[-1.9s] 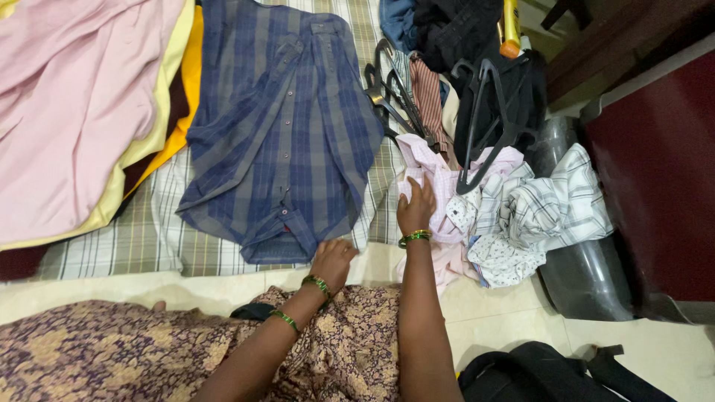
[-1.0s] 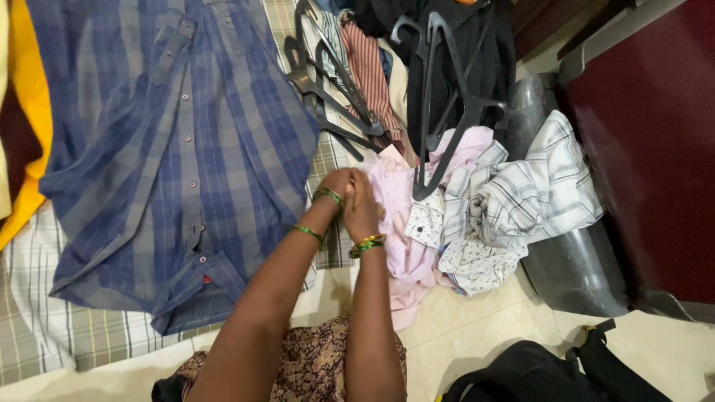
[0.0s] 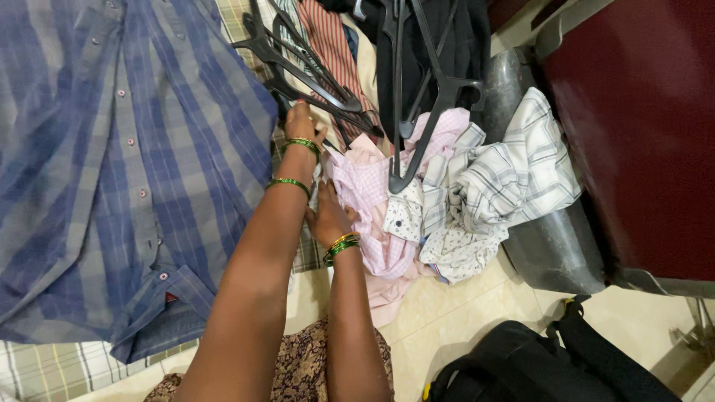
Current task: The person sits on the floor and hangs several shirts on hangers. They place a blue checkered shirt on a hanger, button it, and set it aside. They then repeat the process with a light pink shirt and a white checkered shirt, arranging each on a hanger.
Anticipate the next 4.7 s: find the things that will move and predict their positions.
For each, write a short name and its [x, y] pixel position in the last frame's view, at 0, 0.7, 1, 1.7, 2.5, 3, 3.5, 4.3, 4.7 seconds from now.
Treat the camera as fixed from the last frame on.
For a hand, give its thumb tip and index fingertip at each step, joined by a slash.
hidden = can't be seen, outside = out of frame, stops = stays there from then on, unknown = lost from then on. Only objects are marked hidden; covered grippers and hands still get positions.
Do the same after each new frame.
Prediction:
black plastic hanger: [311, 98] [325, 80] [324, 84] [337, 95] [385, 91] [313, 95] [109, 326] outside outside
black plastic hanger: [290, 50] [277, 39] [285, 37] [280, 28] [277, 24] [286, 26] [265, 16] stops
left hand: [301, 102]/[302, 102] [322, 104]/[336, 98] [319, 106]/[323, 102] [297, 149]/[291, 128] [332, 171]/[327, 149] [299, 265]/[294, 235] [184, 282]/[155, 248] [169, 283]/[167, 253] [178, 297]/[156, 256]
right hand: [307, 212]/[324, 183] [311, 214]/[323, 195] [361, 178]/[354, 169] [368, 172]/[360, 165] [381, 179]/[371, 170] [380, 176]/[367, 161] [307, 203]/[291, 206] [213, 293]/[214, 270] [224, 287]/[221, 264]

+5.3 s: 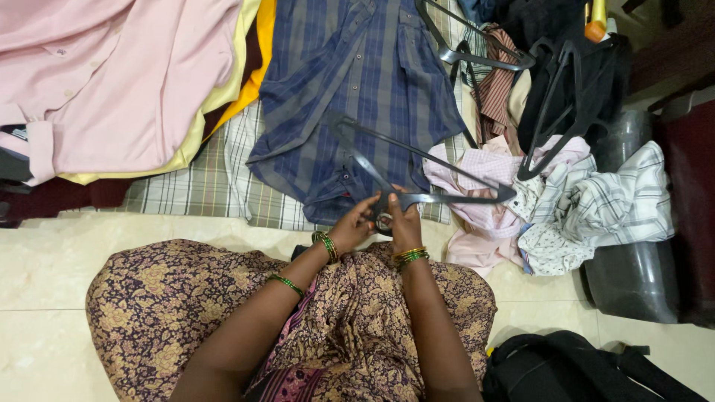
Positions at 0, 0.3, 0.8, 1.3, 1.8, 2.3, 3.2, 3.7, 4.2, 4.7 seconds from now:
black plastic hanger: [408, 176] [423, 183] [390, 192] [357, 183] [352, 177] [353, 183] [346, 189] [350, 192] [329, 207] [328, 209]
left hand: [373, 225]/[379, 198] [326, 204]/[320, 185] [321, 192]/[319, 186] [328, 196]/[326, 190] [357, 208]/[342, 178] [350, 200]/[339, 192] [346, 199]/[339, 188] [340, 207]/[336, 194] [332, 215]/[331, 211] [305, 213]/[292, 209]
right hand: [392, 195]/[390, 189] [424, 204]/[431, 192] [388, 213]/[391, 208] [348, 200]/[345, 195] [331, 218]/[329, 204] [348, 204]/[349, 190] [401, 197]/[409, 186] [409, 194]/[411, 176] [340, 220]/[333, 196] [352, 225]/[347, 216]

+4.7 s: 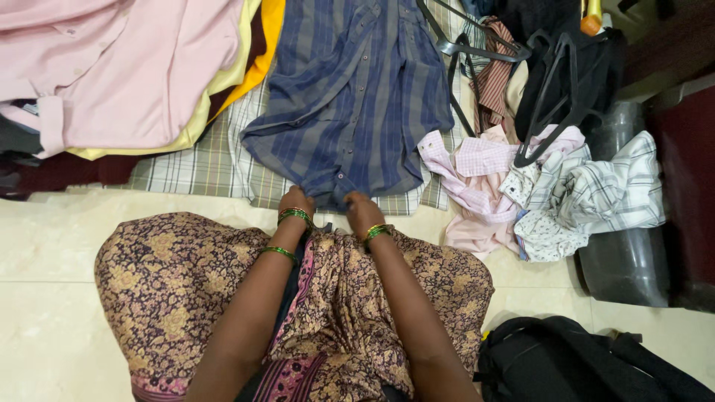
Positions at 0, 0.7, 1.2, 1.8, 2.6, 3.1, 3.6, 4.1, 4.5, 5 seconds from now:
blue checkered shirt: [357, 95] [355, 89] [359, 90] [363, 97] [355, 96] [356, 96] [357, 96] [356, 106] stops
black plastic hanger: [334, 191] [331, 200] [333, 199] [348, 200] [340, 199] [342, 197] [342, 197] [342, 197] [342, 197] [337, 202]
left hand: [310, 197]/[297, 192] [319, 217]/[308, 208] [307, 211]/[303, 202] [337, 222]/[335, 214] [324, 192]/[317, 199] [317, 192]/[311, 191] [326, 187]/[319, 189] [327, 191]/[323, 182] [336, 197]/[338, 187] [303, 175]/[299, 166]
right hand: [355, 209]/[351, 200] [377, 191]/[383, 187] [398, 182]/[397, 186] [408, 174]/[407, 182] [347, 214]/[355, 222] [373, 198]/[375, 203] [367, 196]/[373, 197] [362, 199]/[373, 196] [368, 193]/[386, 188] [320, 237]/[337, 235]

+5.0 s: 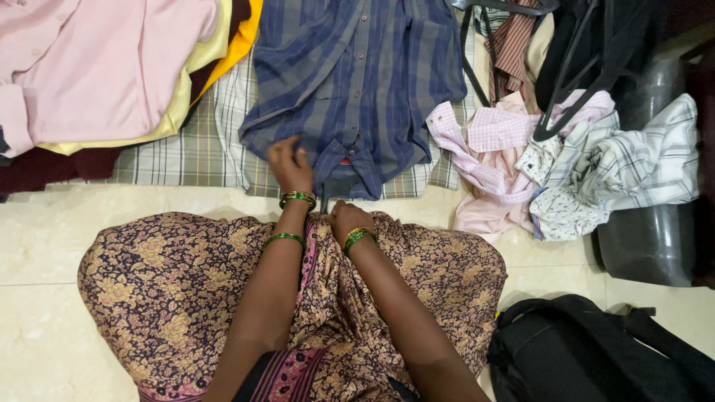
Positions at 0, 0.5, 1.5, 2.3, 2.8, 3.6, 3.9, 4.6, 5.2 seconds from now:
left hand: [301, 151]/[295, 140] [263, 140]/[253, 148] [265, 131]/[262, 143] [323, 190]/[304, 185] [309, 192]/[304, 191] [337, 200]/[332, 212] [330, 185]/[332, 196] [331, 196]/[320, 201] [332, 189]/[330, 176]
right hand: [321, 217]/[339, 214] [330, 212]/[345, 214] [316, 217]/[328, 220] [404, 160]/[405, 166] [424, 148]/[425, 153] [349, 219]/[354, 218] [354, 225]/[355, 226] [343, 210]/[345, 213] [352, 189]/[357, 178]

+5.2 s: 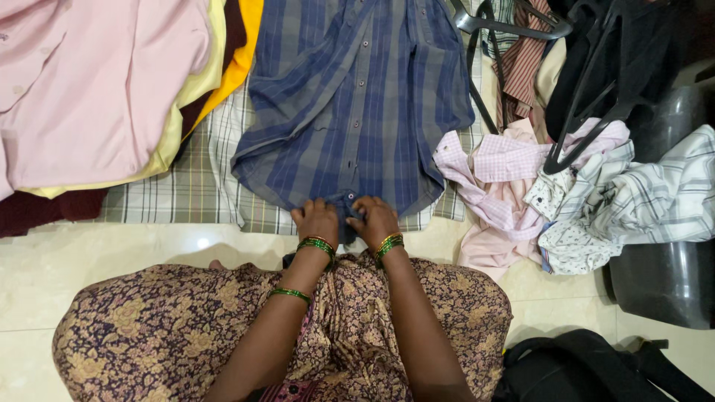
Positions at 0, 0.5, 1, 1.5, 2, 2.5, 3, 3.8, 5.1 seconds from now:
left hand: [332, 223]/[330, 208] [341, 210]/[339, 194] [339, 196]/[333, 193] [342, 195]/[339, 194] [341, 198]/[336, 195] [340, 195]/[337, 193] [334, 190]/[340, 193] [345, 198]/[340, 197] [345, 198]/[342, 194]
right hand: [353, 222]/[358, 210] [359, 214]/[356, 207] [353, 201]/[356, 206] [348, 203]/[355, 201] [346, 201]/[353, 199] [347, 199]/[349, 201] [347, 198]/[348, 197] stops

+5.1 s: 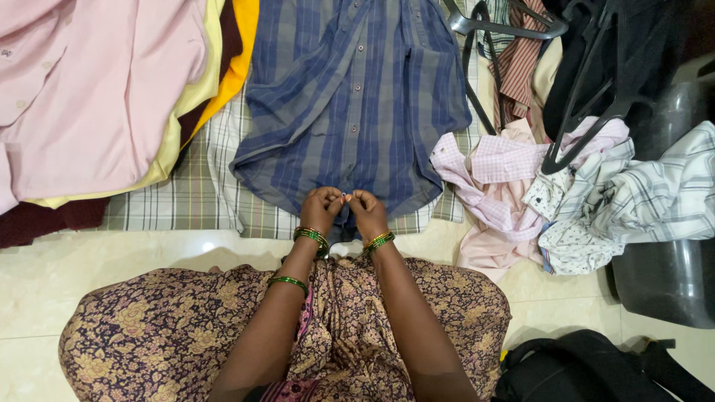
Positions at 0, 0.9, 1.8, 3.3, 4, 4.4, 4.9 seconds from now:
left hand: [342, 199]/[339, 195] [338, 172]/[333, 165] [338, 176]/[335, 170] [344, 172]/[340, 167] [343, 170]/[341, 166] [343, 168]/[340, 167] [339, 169]/[344, 160]
right hand: [348, 195]/[346, 194] [354, 189]/[355, 185] [344, 175]/[346, 178] [352, 170]/[355, 167] [350, 166]/[350, 164] [349, 168]/[351, 168] [354, 164]/[350, 163]

